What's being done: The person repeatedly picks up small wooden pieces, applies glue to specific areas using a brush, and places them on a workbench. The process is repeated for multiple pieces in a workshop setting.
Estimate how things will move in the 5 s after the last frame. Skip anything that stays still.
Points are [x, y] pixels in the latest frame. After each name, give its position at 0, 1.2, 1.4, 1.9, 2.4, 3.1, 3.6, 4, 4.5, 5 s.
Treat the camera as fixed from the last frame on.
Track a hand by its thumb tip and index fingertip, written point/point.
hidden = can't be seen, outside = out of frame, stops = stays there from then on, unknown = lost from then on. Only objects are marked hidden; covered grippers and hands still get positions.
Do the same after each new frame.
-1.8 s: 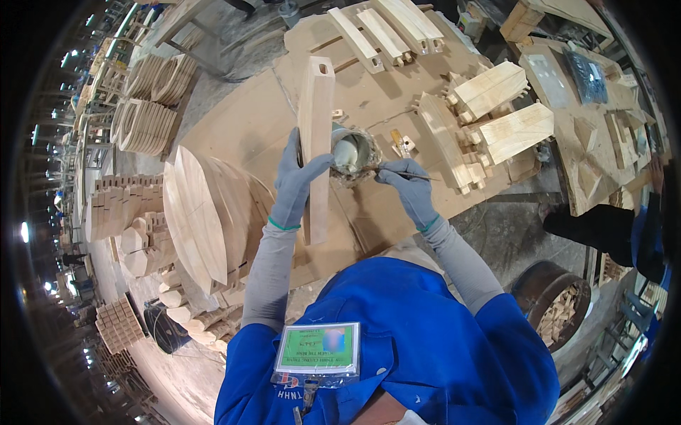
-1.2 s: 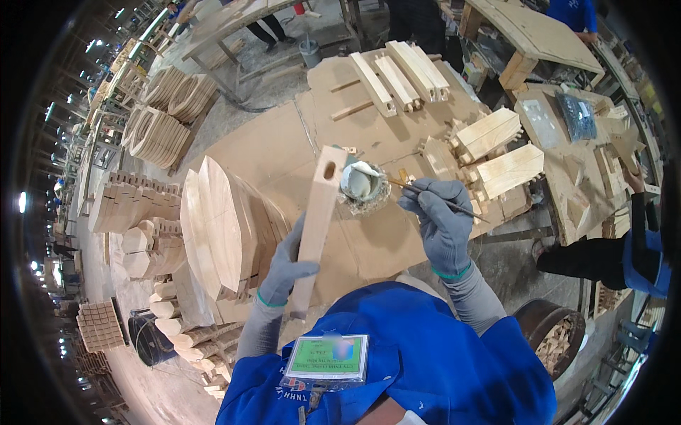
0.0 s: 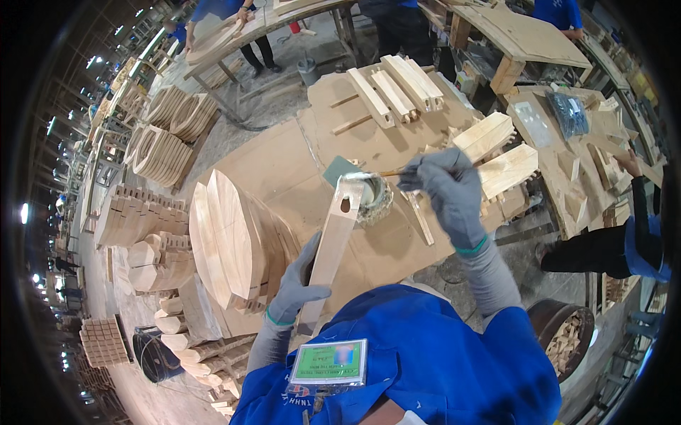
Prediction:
thin glue brush: [402, 171] [412, 155] [410, 174] [415, 173] [402, 192] [408, 206] [409, 205] [382, 230] [379, 239] [385, 241]
curved wooden piece with slotted ends: [333, 244] [337, 256] [333, 253] [312, 229] [331, 187] [333, 185] [317, 191] [313, 210] [322, 217] [322, 217]
left hand: [329, 293]/[321, 238] [333, 299]/[322, 245] [334, 292]/[317, 240] [314, 252]/[313, 226] [335, 195]/[334, 183] [342, 195]/[333, 176] [318, 185]/[324, 181] [301, 181]/[313, 177] [303, 188]/[319, 184] [300, 185]/[321, 184]
right hand: [423, 171]/[422, 167] [388, 184]/[392, 178] [416, 178]/[419, 169] [406, 174]/[408, 171] [394, 192]/[395, 189] [398, 207]/[397, 204] [413, 202]/[410, 201] [392, 223]/[394, 220] [383, 240]/[385, 234] [391, 238]/[394, 233]

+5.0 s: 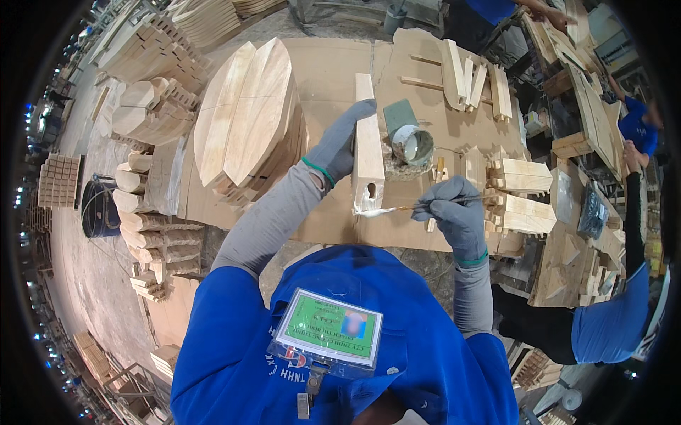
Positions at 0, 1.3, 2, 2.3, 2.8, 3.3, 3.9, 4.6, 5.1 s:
thin glue brush: [428, 205] [441, 206] [459, 221] [442, 199] [462, 174] [516, 193] [532, 207] [540, 204] hidden
curved wooden piece with slotted ends: [368, 145] [368, 138] [363, 126] [363, 128] [353, 119] [435, 64] [439, 70] [447, 65] [447, 65]
left hand: [370, 101]/[385, 114] [360, 101]/[366, 105] [344, 88]/[353, 96] [345, 85]/[361, 96] [338, 78]/[369, 89] [436, 47]/[433, 55] [439, 56]/[433, 62] [459, 75]/[463, 60] [365, 136]/[358, 118]
right hand: [435, 206]/[441, 203] [414, 188]/[426, 196] [446, 205]/[448, 204] [452, 200]/[455, 200] [468, 187]/[477, 176] [522, 205]/[526, 201] [535, 216]/[536, 207] [534, 206]/[537, 192] [529, 212]/[553, 233]

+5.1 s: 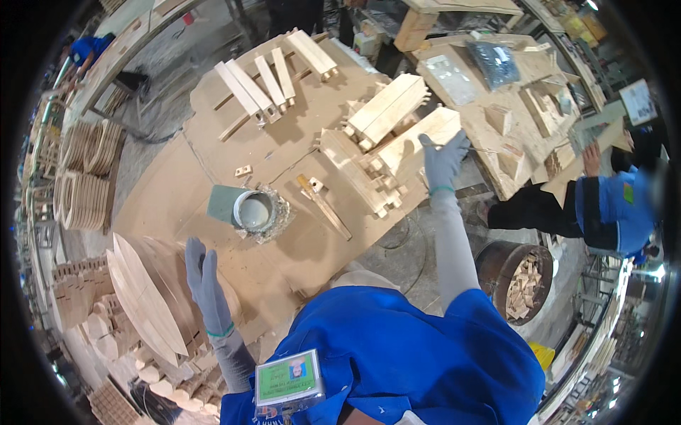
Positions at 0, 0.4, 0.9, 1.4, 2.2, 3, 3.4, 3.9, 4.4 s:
thin glue brush: hidden hidden hidden [288, 309] [282, 274] hidden hidden [282, 189] [300, 200]
pair of angled wooden pieces with tenons: [419, 141] [422, 142] [268, 255] [231, 279] [261, 280] [279, 256] [259, 221] [221, 263] [230, 214]
left hand: [210, 256]/[198, 241] [226, 270]/[214, 249] [221, 258]/[252, 221] [193, 290]/[215, 251] [277, 312]/[265, 268] [292, 287]/[272, 240] [301, 273]/[226, 238] [243, 289]/[210, 275] [231, 231]/[222, 201]
right hand: [423, 136]/[466, 131] [414, 127]/[461, 131] [264, 281]/[296, 216] [262, 319]/[262, 290] [239, 307]/[224, 247] [269, 270]/[245, 224] [250, 249]/[234, 198] [285, 196]/[268, 173] [291, 208]/[291, 202]

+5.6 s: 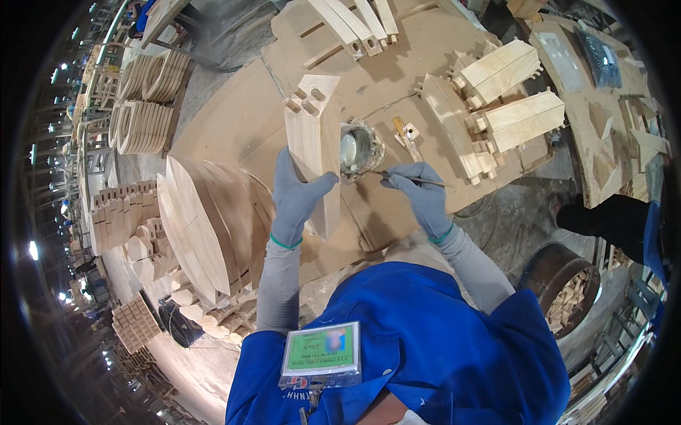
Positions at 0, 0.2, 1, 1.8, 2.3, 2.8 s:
thin glue brush: [409, 177] [415, 179] [417, 191] [453, 183] [410, 226] [423, 213]
pair of angled wooden pieces with tenons: [315, 149] [313, 147] [336, 198] [330, 195] [332, 195] [326, 196]
left hand: [333, 175]/[307, 147] [332, 173]/[308, 145] [346, 250]/[296, 205] [347, 248]/[288, 215] [349, 253]/[295, 211] [344, 252]/[285, 210]
right hand: [397, 181]/[396, 173] [409, 177]/[408, 171] [419, 197]/[427, 195] [471, 182]/[476, 183] [423, 239]/[422, 247] [463, 220]/[472, 219]

